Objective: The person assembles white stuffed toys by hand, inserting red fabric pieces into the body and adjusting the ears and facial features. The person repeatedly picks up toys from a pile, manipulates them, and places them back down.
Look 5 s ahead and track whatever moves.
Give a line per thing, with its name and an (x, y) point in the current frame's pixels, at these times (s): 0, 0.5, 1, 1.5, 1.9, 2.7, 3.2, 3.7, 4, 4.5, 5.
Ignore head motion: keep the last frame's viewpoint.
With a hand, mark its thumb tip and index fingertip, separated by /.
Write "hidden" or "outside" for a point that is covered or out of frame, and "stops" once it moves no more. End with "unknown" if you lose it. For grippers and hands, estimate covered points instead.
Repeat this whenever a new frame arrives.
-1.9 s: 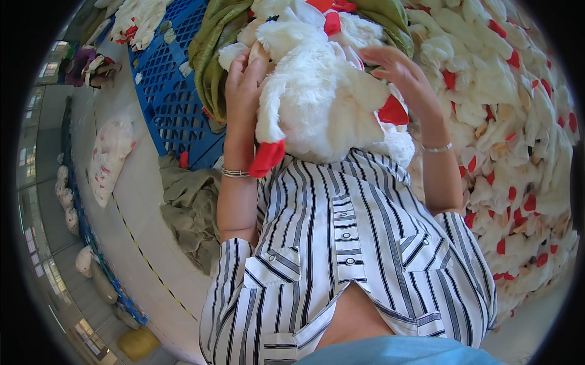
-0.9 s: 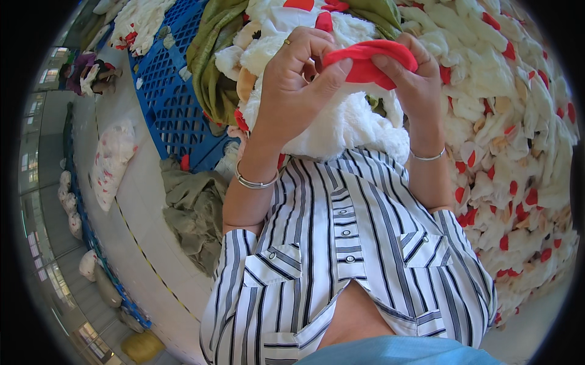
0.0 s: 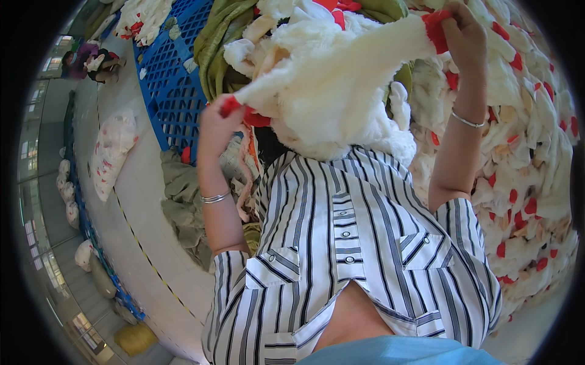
white plush lamb with red feet: (324, 87) (308, 112) (308, 118) (295, 87) (282, 113) hidden hidden hidden hidden hidden hidden
white plush lamb with red feet: hidden hidden hidden hidden (350, 77) (314, 90) (352, 115) (339, 113) (321, 97) (293, 119) (290, 103)
left hand: (244, 108)/(241, 102) (239, 78)/(231, 65) (260, 90)/(261, 73) (89, 154)/(92, 126) (174, 42)/(202, 19) (240, 68)/(255, 72) (325, 104)/(329, 68) (287, 91)/(293, 76) (265, 74)/(266, 65) (158, 91)/(176, 77) (168, 103)/(183, 93)
right hand: (450, 23)/(444, 21) (313, 86)/(305, 80) (291, 81)/(279, 71) (425, 18)/(423, 15) (264, 129)/(257, 99) (312, 49)/(314, 37) (416, 92)/(405, 107) outside outside outside outside

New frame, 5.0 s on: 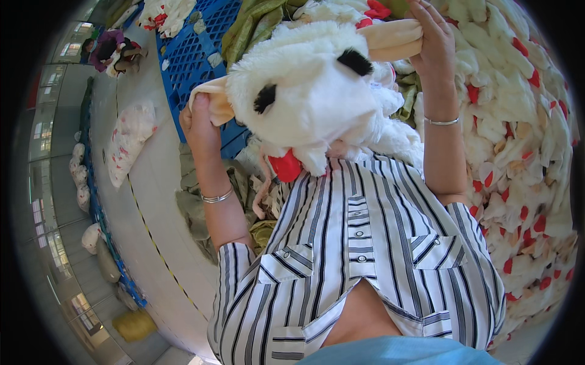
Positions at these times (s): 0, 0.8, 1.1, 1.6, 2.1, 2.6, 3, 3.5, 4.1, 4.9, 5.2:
white plush lamb with red feet: (315, 105) (318, 76) (340, 106) (323, 69) (309, 107) (316, 108) (338, 93) (337, 66) (336, 72) (338, 44) (340, 46)
left hand: (193, 97)/(208, 88) (315, 92)/(322, 81) (304, 81)/(310, 75) (281, 71)/(294, 65) (249, 67)/(275, 48) (274, 67)/(285, 64) (291, 49)/(297, 59) (294, 41)/(284, 34) (349, 44)/(345, 27) (219, 24)/(226, 19) (278, 36)/(277, 29)
right hand: (417, 4)/outside (443, 279)/(397, 217) (461, 290)/(421, 263) (481, 214)/(409, 211) (345, 86)/(339, 84) (325, 107)/(320, 86) (378, 97)/(359, 82) (373, 46)/(365, 37) (355, 87)/(354, 77) (374, 31)/(371, 27) (293, 48)/(296, 32)

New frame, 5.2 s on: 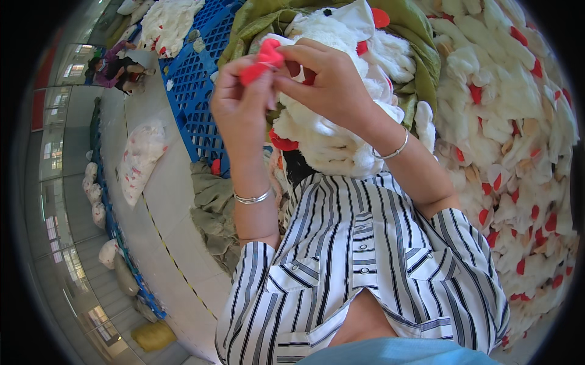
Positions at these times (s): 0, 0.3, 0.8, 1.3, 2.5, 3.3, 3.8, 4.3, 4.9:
white plush lamb with red feet: (320, 78) (320, 97) (318, 103) (314, 89) (315, 100) (312, 101) (312, 64) (315, 69) (322, 100)
left hand: (262, 69)/(261, 61) (275, 83)/(266, 76) (268, 87)/(269, 81) (249, 88)/(253, 83) (316, 111)/(309, 111) (111, 116)/(122, 108) (279, 78)/(286, 80) (325, 104)/(333, 96) (322, 114)/(323, 103)
right hand: (279, 80)/(280, 61) (298, 78)/(300, 65) (299, 78)/(299, 68) (291, 105)/(289, 87) (333, 96)/(331, 90) unknown

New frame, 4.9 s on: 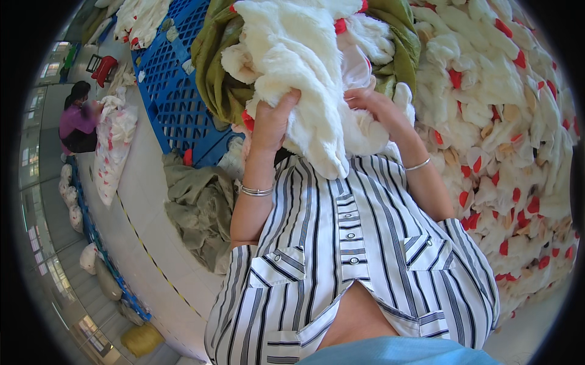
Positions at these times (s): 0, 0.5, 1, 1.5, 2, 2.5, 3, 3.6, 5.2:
white plush lamb with red feet: (297, 78) (276, 73) (277, 68) (290, 38) (297, 41) (307, 45) (306, 39) (303, 44) (318, 52)
left hand: (297, 91)/(298, 82) (260, 114)/(262, 100) (249, 70)/(258, 67) (246, 24)/(248, 20) (296, 81)/(297, 81) (297, 81)/(297, 80) (304, 73)/(303, 76) (296, 67)/(309, 68) (241, 90)/(244, 91)
right hand: (357, 100)/(346, 103) (370, 84)/(368, 96) (316, 16)/(310, 27) outside (323, 70)/(326, 78) (352, 74)/(352, 83) (351, 67)/(350, 72) (335, 74)/(335, 82) (396, 84)/(396, 89)

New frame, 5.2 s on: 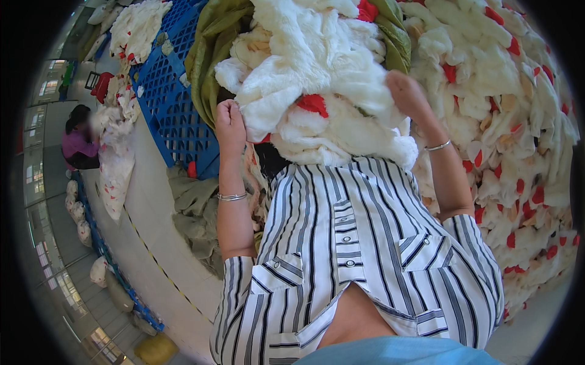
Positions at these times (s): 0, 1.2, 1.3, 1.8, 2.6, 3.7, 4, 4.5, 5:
white plush lamb with red feet: (306, 59) (311, 69) (315, 91) hidden hidden hidden hidden hidden hidden
white plush lamb with red feet: (324, 126) hidden hidden (314, 112) (314, 159) (324, 98) (313, 119) (302, 133) (277, 129)
left hand: (236, 103)/(239, 104) (265, 62)/(272, 69) (260, 61)/(267, 70) (282, 86)/(274, 79) (298, 145)/(299, 131) (282, 104)/(290, 85) (280, 90)/(282, 67) (273, 106)/(283, 95) (191, 115)/(213, 91)
right hand: (387, 83)/(388, 88) (315, 112)/(334, 106) (316, 131)/(332, 119) unknown

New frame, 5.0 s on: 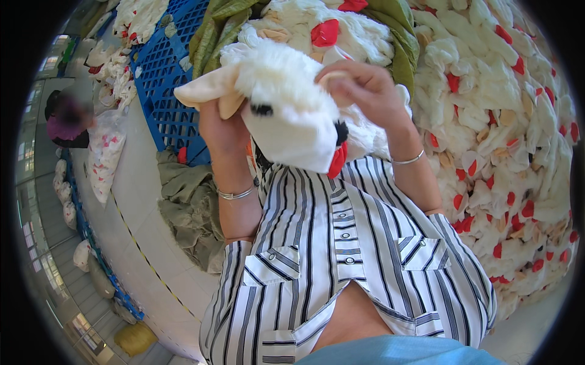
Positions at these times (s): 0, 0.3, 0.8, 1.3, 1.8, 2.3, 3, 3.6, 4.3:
white plush lamb with red feet: (297, 114) (304, 123) (260, 159) (281, 128) (329, 110) (316, 118) (305, 123) (308, 120) (317, 104)
left hand: (194, 94)/(220, 72) (141, 159)/(126, 139) (112, 156)/(138, 139) (127, 139)/(141, 117) (212, 119)/(217, 109) (236, 105)/(236, 98) (285, 89)/(296, 91) (298, 109)/(305, 105) (283, 79)/(293, 73)
right hand: (341, 81)/(331, 68) (458, 40)/(445, 28) (315, 167)/(293, 111) (362, 64)/(348, 50) (420, 39)/(407, 29) (366, 51)/(354, 50) (311, 92)/(314, 77) (334, 85)/(337, 83) (297, 111)/(314, 114)

